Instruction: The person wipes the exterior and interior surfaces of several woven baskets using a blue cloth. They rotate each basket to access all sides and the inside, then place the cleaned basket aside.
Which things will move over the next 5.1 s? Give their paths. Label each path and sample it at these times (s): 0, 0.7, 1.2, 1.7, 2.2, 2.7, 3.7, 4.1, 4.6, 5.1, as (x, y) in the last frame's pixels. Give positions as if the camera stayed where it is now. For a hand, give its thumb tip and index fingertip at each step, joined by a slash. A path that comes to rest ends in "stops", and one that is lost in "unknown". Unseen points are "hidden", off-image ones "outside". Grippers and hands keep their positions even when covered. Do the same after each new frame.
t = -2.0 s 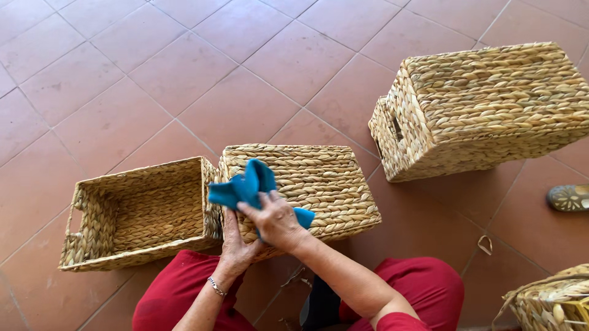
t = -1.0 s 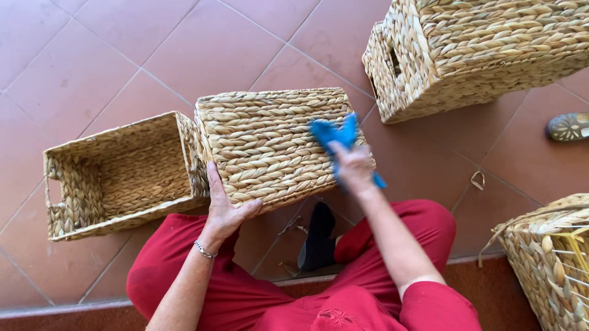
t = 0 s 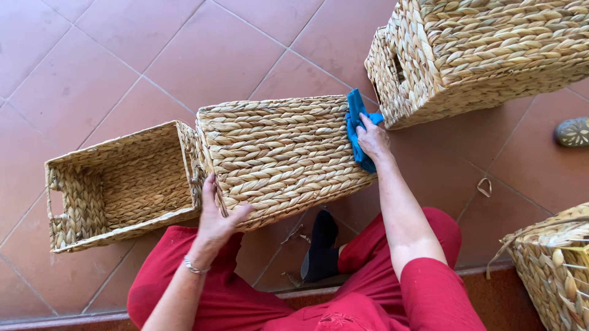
woven rectangular basket: (281, 158) (284, 141) (279, 136) (296, 132) (280, 139) (279, 136) (276, 135) (276, 135) (276, 137) (277, 131)
blue cloth: (360, 131) (384, 146) (388, 108) (227, 159) (381, 123) (385, 123) stops
left hand: (245, 202)/(210, 172) (244, 177)/(206, 133) (248, 186)/(197, 153) (251, 195)/(218, 166) (241, 195)/(203, 163) (338, 115)/(335, 103) (339, 107)/(339, 103) (353, 99)/(347, 99) (353, 96)/(350, 94) (320, 91)/(320, 97)
right hand: (360, 126)/(363, 113) (383, 142)/(383, 130) (385, 118)/(395, 101) (246, 174)/(230, 163) (377, 124)/(391, 111) stops

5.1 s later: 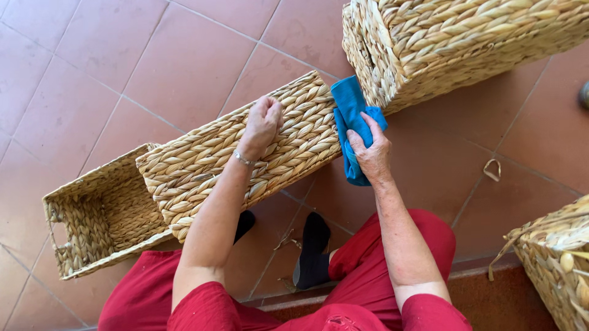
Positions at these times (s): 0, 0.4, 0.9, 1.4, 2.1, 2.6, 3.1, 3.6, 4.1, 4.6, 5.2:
woven rectangular basket: (239, 156) (244, 154) (256, 195) (267, 221) (275, 223) (291, 211) (285, 226) (281, 238) (296, 223) (288, 220) (271, 215)
blue cloth: (354, 125) (357, 123) (286, 155) (350, 138) (344, 165) (227, 260) (321, 163) (326, 159) (227, 240) (383, 153) (393, 175)
left hand: (278, 105)/(280, 111) (138, 167)/(129, 155) (199, 232)/(179, 214) (234, 254)/(198, 239) (241, 250)/(208, 235) (254, 259)/(210, 239) (258, 265)/(210, 245) (256, 269)/(201, 254) (259, 268)/(209, 252) (244, 263)/(203, 244) (196, 241)/(185, 228)
right hand: (349, 133)/(362, 114) (350, 128)/(365, 108) (281, 171)/(271, 154) (343, 148)/(340, 132) (342, 175)/(338, 161) (252, 275)/(228, 278) (313, 174)/(306, 161) (328, 170)/(318, 159) (252, 250)/(225, 249) (389, 144)/(389, 126) (392, 177)/(386, 153)

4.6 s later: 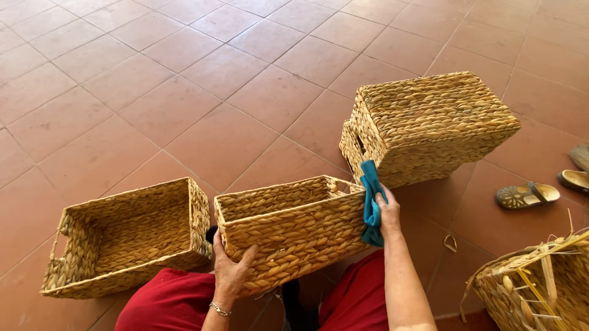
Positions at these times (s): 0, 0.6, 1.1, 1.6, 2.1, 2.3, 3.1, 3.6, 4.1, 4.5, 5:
woven rectangular basket: (294, 232) (289, 213) (305, 206) (288, 192) (288, 190) (280, 195) (286, 198) (275, 196) (278, 210) (265, 213) (248, 230)
blue cloth: (372, 202) (384, 191) (311, 180) (336, 163) (263, 184) (328, 161) (335, 167) (321, 175) (332, 162) (332, 219) (324, 241)
left hand: (255, 249)/(223, 228) (213, 230)/(204, 222) (250, 208)/(232, 199) (275, 205)/(235, 169) (252, 198)/(226, 171) (256, 200)/(231, 172) (259, 212)/(237, 176) (246, 214)/(221, 182) (237, 228)/(213, 191) (224, 217)/(203, 184) (312, 217)/(298, 188)
right hand: (377, 194)/(377, 184) (383, 190)/(380, 176) (316, 195)/(310, 175) (339, 175)/(337, 157) (277, 200)/(269, 183) (328, 169)/(328, 153) (334, 184)/(336, 165) (329, 194)/(322, 175) (336, 167)/(337, 154) (333, 227)/(335, 210) (319, 233)/(320, 219)

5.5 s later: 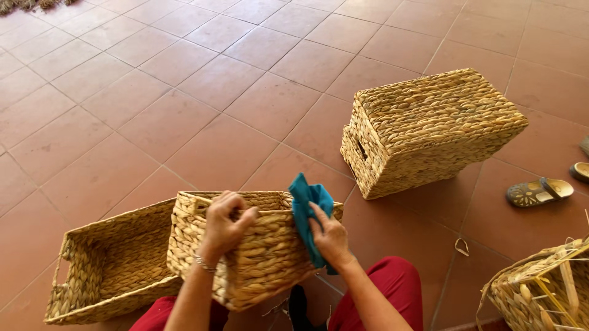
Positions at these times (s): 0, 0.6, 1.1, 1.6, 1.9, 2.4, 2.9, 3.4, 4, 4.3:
woven rectangular basket: (253, 246) (249, 237) (246, 235) (242, 235) (240, 244) (237, 248) (239, 225) (240, 218) (245, 200) (253, 203)
blue cloth: (309, 211) (254, 210) (291, 237) (308, 254) (251, 207) (218, 188) (268, 201) (321, 233) (248, 240) (265, 264)
left hand: (253, 208)/(240, 215) (230, 203)/(223, 212) (222, 220)/(218, 202) (215, 228)/(199, 202) (233, 234)/(219, 217) (235, 250)/(221, 222) (212, 247)/(199, 221) (207, 247)/(209, 226) (219, 231)/(224, 219) (233, 252)/(234, 240)
right hand: (312, 221)/(313, 205) (261, 226)/(259, 213) (295, 242)/(295, 232) (310, 261)/(310, 248) (268, 222)/(263, 205) (223, 195)/(216, 182) (273, 204)/(274, 193) (320, 239)/(324, 232) (231, 232)/(222, 228) (255, 270)/(248, 263)

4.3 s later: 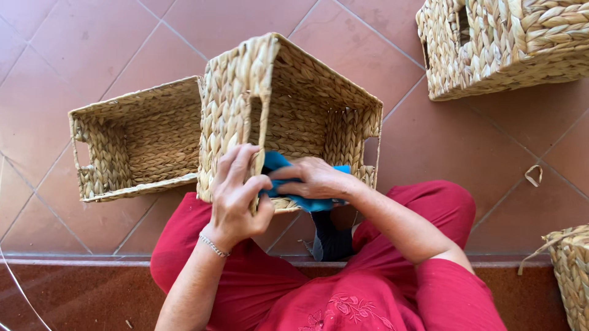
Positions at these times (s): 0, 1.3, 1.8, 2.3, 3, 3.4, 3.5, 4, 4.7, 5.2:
woven rectangular basket: (287, 124) (286, 123) (291, 121) (287, 125) (290, 127) (300, 121) (301, 121) (293, 124) (294, 121) (298, 120)
blue cloth: (299, 184) (345, 107) (267, 110) (270, 165) (346, 114) (284, 117) (281, 87) (295, 133) (354, 112) (336, 123)
left hand: (263, 194)/(263, 181) (256, 182)/(251, 132) (273, 185)/(259, 132) (269, 182)/(256, 130) (258, 184)/(260, 132) (268, 184)/(273, 132) (268, 184)/(273, 132) (261, 184)/(262, 132) stops
right hand: (287, 191)/(278, 180) (349, 135)/(349, 131) (279, 133)/(278, 124) (267, 181)/(257, 175) (357, 135)/(357, 133) (279, 152)/(279, 136) (264, 151)/(261, 129) (296, 161)/(300, 150) (365, 142)/(362, 141) (318, 133)/(319, 128)

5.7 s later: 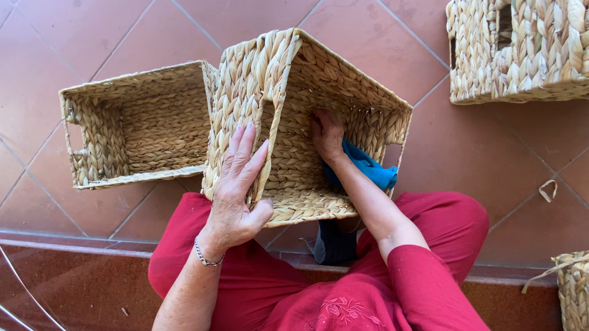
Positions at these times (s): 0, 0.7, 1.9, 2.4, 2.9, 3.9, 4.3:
blue cloth: (361, 168) (361, 168) (361, 168) (361, 168) (361, 168) (342, 161) (357, 190)
left hand: (262, 199)/(268, 144) (261, 199)/(266, 143) (261, 204)/(265, 146) (261, 205)/(264, 147) (260, 205)/(264, 145) (259, 201)/(262, 143) (261, 203)/(251, 142)
right hand: (315, 121)/(314, 112) (313, 115)/(312, 110) (321, 130)/(309, 112) (310, 119)/(308, 113) (308, 111)/(309, 103) (356, 163)/(344, 154) (358, 184)/(355, 183)

